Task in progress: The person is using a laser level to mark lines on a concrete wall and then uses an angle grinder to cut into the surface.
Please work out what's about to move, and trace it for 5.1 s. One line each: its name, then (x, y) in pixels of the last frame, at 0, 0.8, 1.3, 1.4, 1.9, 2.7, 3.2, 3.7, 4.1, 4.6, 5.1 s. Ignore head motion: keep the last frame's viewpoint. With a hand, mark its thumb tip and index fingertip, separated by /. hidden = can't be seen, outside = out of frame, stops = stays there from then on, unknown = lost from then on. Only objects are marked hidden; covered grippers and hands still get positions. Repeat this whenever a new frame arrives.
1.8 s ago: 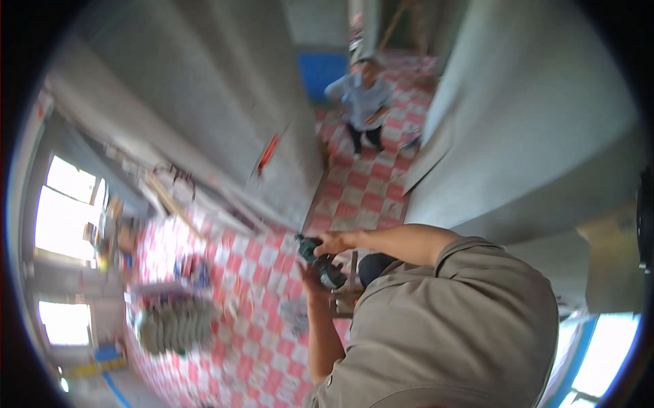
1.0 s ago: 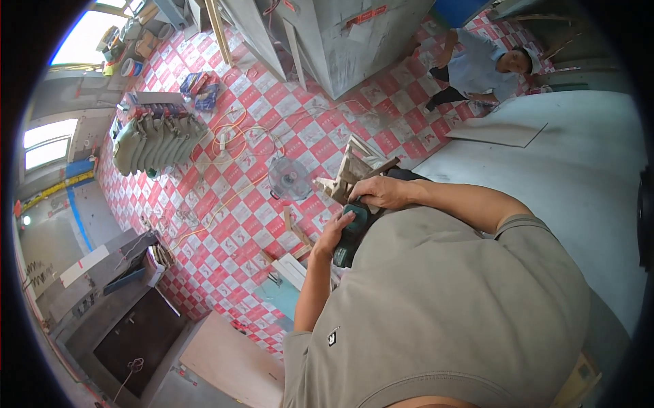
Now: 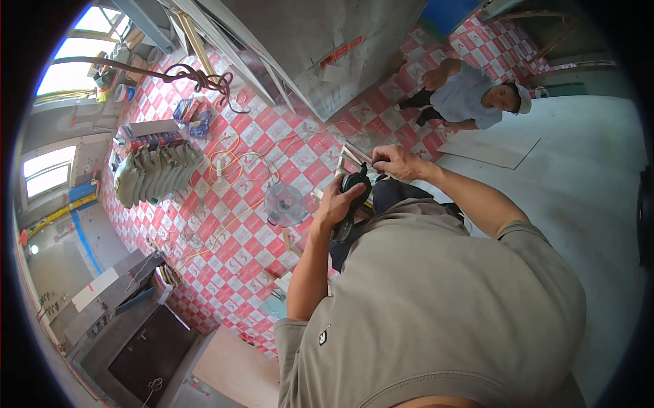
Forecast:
dark green ink line reel: (352, 202) (305, 245) (347, 183) (358, 178) (366, 164) (347, 108) (341, 54) outside hidden hidden hidden
left hand: (362, 186)/(355, 185) (309, 230)/(305, 230) (351, 162)/(345, 165) (361, 160)/(354, 162) (370, 145)/(362, 152) (357, 94)/(339, 94) (359, 47)/(329, 39) outside unknown
right hand: (374, 167)/(372, 167) (412, 119)/(415, 117) (462, 98)/(463, 98) (464, 101)/(466, 100) (465, 102)/(467, 96) (374, 149)/(363, 143) (410, 109)/(406, 107) (440, 127)/(439, 126) (445, 135)/(442, 135) (432, 146)/(435, 146) (426, 142)/(428, 141)

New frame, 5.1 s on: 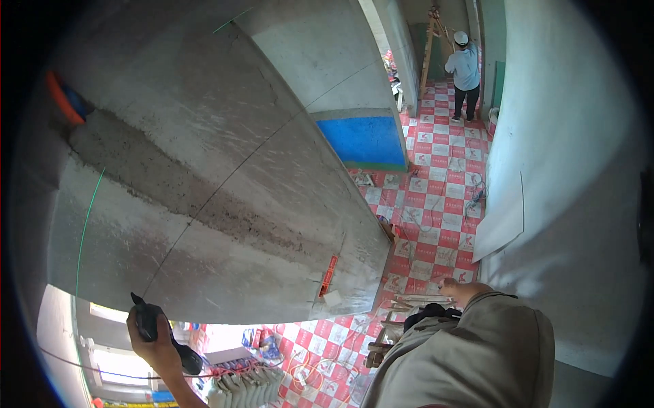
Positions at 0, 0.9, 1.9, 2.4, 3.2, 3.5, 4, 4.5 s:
dark green ink line reel: (163, 335) (159, 325) (143, 330) (135, 332) (121, 315) stops
left hand: (157, 317)/(138, 306) (156, 309)/(137, 299) (136, 309)/(121, 303) (128, 313)/(116, 309) (110, 292)/(99, 290) (112, 295)/(104, 290) (109, 294)/(97, 297) (107, 299)/(97, 301)
right hand: (437, 293)/(440, 289) (433, 292)/(437, 290) (436, 295)/(438, 292) (427, 292)/(432, 288) (453, 283)/(457, 280) (464, 282)/(465, 280) (450, 233)/(451, 231) (424, 232)/(425, 231)

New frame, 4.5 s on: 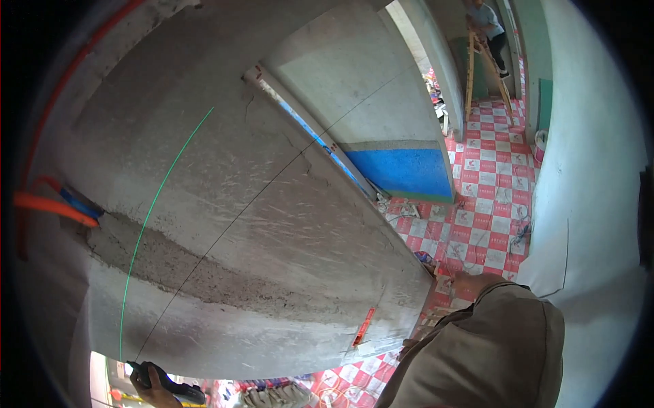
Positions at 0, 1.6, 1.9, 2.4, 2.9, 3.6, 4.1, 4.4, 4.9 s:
dark green ink line reel: (165, 381) (157, 359) (153, 362) (154, 363) (156, 374) (153, 376) (158, 384) (157, 372) (151, 378)
left hand: (148, 369)/(139, 366) (145, 350)/(149, 350) (145, 353)/(144, 349) (140, 347)/(134, 344) (138, 356)/(131, 351) (133, 358)/(119, 353) (130, 370)/(126, 366) (129, 358)/(127, 354) (124, 367)/(125, 366)
right hand: (461, 292)/(463, 290) (475, 292)/(476, 293) (468, 294)/(471, 291) (471, 295)/(472, 292) (468, 294)/(469, 294) (479, 289)/(481, 286) (467, 282)/(469, 284) (475, 283)/(476, 282) (465, 291)/(466, 288)

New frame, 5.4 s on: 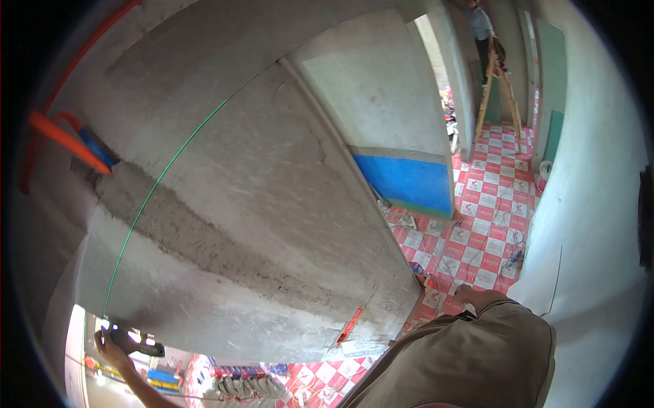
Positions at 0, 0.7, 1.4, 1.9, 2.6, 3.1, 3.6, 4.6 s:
dark green ink line reel: (130, 343) (133, 334) (134, 327) (135, 325) (134, 326) (134, 323) (118, 333) (118, 342)
left hand: (102, 327)/(106, 328) (103, 323)/(108, 324) (102, 320)/(106, 324) (102, 319)/(105, 321) (102, 318)/(106, 321) (104, 311)/(107, 315) (103, 319)/(106, 322) (98, 316)/(99, 324)
right hand: (453, 297)/(456, 298) (453, 289)/(456, 291) (464, 289)/(463, 286) (460, 288)/(461, 285) (456, 283)/(457, 285) (457, 288)/(460, 290) (453, 279)/(455, 275) (274, 67)/(269, 61)

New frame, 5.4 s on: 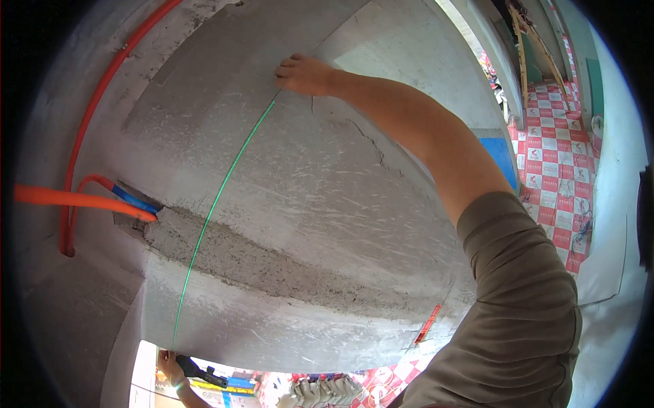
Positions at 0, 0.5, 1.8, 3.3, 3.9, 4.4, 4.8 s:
dark green ink line reel: (192, 368) (193, 369) (202, 367) (218, 371) (219, 358) (215, 351) (213, 352)
left hand: (170, 347)/(172, 352) (170, 348)/(171, 352) (173, 348)/(178, 353) (189, 341)/(193, 339) (182, 341)/(184, 341) (175, 344)/(176, 343) (176, 347)/(178, 346)
right hand: (288, 83)/(280, 82) (288, 87)/(279, 86) (186, 324)/(182, 322) (183, 328)/(181, 330) (199, 347)/(192, 345) (309, 340)/(301, 341) (340, 333)/(331, 334)

